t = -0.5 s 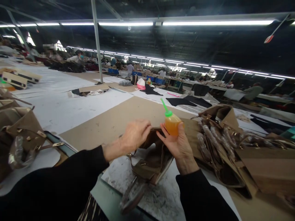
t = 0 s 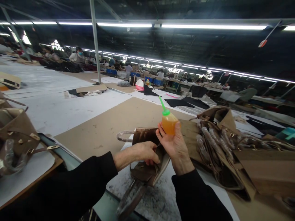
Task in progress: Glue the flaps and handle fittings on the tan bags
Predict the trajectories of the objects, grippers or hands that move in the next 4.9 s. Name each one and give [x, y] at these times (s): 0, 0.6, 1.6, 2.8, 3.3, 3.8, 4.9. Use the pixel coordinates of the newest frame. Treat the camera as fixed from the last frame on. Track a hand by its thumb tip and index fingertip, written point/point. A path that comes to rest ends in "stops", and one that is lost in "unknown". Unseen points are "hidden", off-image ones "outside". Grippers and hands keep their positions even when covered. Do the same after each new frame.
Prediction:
tan handbag with plastic-wrapped handles: [150, 158] [142, 173] [134, 177] [137, 173] [130, 166] hidden [126, 181]
amber glue bottle with green nozzle: [169, 123] [171, 135] [169, 144] [178, 147] [219, 188] [220, 203] [205, 194]
left hand: [161, 162]/[158, 154] [138, 159]/[141, 158] [139, 151]/[142, 138] unknown
right hand: [178, 120]/[170, 120] [185, 131]/[169, 127] [180, 140]/[168, 135] [192, 142]/[179, 139] [240, 193]/[211, 167] [216, 214]/[225, 186] [203, 205]/[212, 179]

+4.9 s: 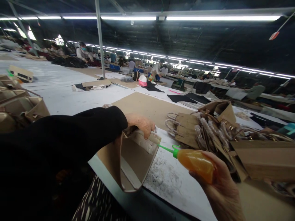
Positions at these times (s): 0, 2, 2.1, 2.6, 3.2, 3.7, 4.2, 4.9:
tan handbag with plastic-wrapped handles: [130, 157] [136, 140] [134, 145] [136, 154] [134, 160] [132, 163] stops
amber glue bottle with green nozzle: [195, 163] [181, 171] [180, 170] [179, 164] [176, 168] [176, 173] [173, 180] [170, 193]
left hand: [146, 140]/[151, 139] [141, 127]/[144, 128] [141, 130]/[145, 130] [146, 140]/[150, 139] [145, 147]/[147, 142] [142, 151]/[145, 146] stops
right hand: [193, 169]/[203, 153] [179, 173]/[184, 160] [179, 170]/[183, 158] [176, 165]/[183, 155] [172, 168]/[178, 159] [174, 172]/[180, 165] [172, 178]/[177, 170] [169, 195]/[173, 179]

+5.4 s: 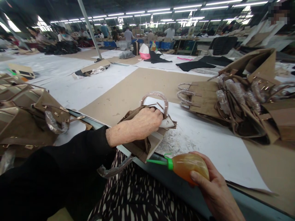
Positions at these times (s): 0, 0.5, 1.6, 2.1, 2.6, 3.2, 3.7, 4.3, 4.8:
tan handbag with plastic-wrapped handles: [145, 138] [146, 138] [148, 129] [150, 122] [148, 125] [141, 118] [148, 120] [149, 124] [159, 127]
amber glue bottle with green nozzle: [189, 168] [189, 167] [186, 149] [204, 147] outside outside outside outside [256, 112]
left hand: [157, 123]/[156, 121] [157, 124]/[156, 120] [158, 118]/[158, 114] [159, 110]/[160, 109] [156, 110]/[162, 109] [158, 143]/[169, 147] [175, 139]/[177, 134] [165, 122]/[162, 121] [157, 115]/[154, 116]
right hand: [190, 168]/[192, 155] [190, 165]/[190, 155] [187, 151]/[187, 140] [206, 154]/[209, 145] outside outside outside/[294, 170] outside/[289, 164] [276, 110]/[240, 102]

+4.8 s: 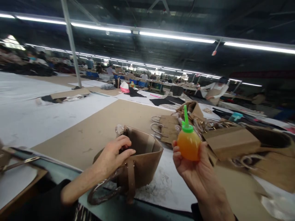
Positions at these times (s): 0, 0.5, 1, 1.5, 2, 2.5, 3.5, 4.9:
tan handbag with plastic-wrapped handles: [134, 163] [132, 161] [136, 159] [136, 156] [129, 160] [125, 169] [119, 184] [120, 183]
amber glue bottle with green nozzle: [189, 144] [169, 131] [163, 131] [170, 133] [193, 158] [194, 168] [172, 153] [173, 175]
left hand: [132, 150]/[129, 152] [131, 145]/[125, 134] [134, 136]/[128, 134] [130, 134]/[126, 134] [136, 128]/[136, 126] unknown
right hand: [196, 143]/[182, 137] [177, 126]/[164, 128] [172, 125]/[161, 128] [180, 128]/[168, 131] [202, 156]/[184, 151] [194, 168]/[194, 156] [171, 157]/[175, 143] [172, 182]/[173, 165]

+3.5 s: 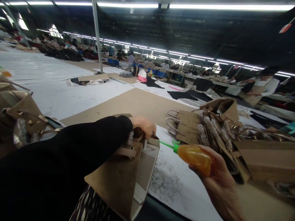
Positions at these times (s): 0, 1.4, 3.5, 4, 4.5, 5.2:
tan handbag with plastic-wrapped handles: [127, 172] [128, 171] [126, 143] [125, 147] [123, 153] [120, 159]
amber glue bottle with green nozzle: [195, 159] [190, 184] [176, 163] [175, 162] [173, 165] [172, 172]
left hand: [145, 138]/[148, 140] [145, 142]/[148, 144] [144, 140]/[151, 136] [139, 144]/[147, 142] [137, 155]/[142, 153] [130, 160]/[137, 162]
right hand: [192, 163]/[200, 148] [189, 192]/[193, 173] [174, 166]/[181, 155] [172, 164]/[178, 153] [171, 168]/[176, 156] [171, 173]/[174, 163]

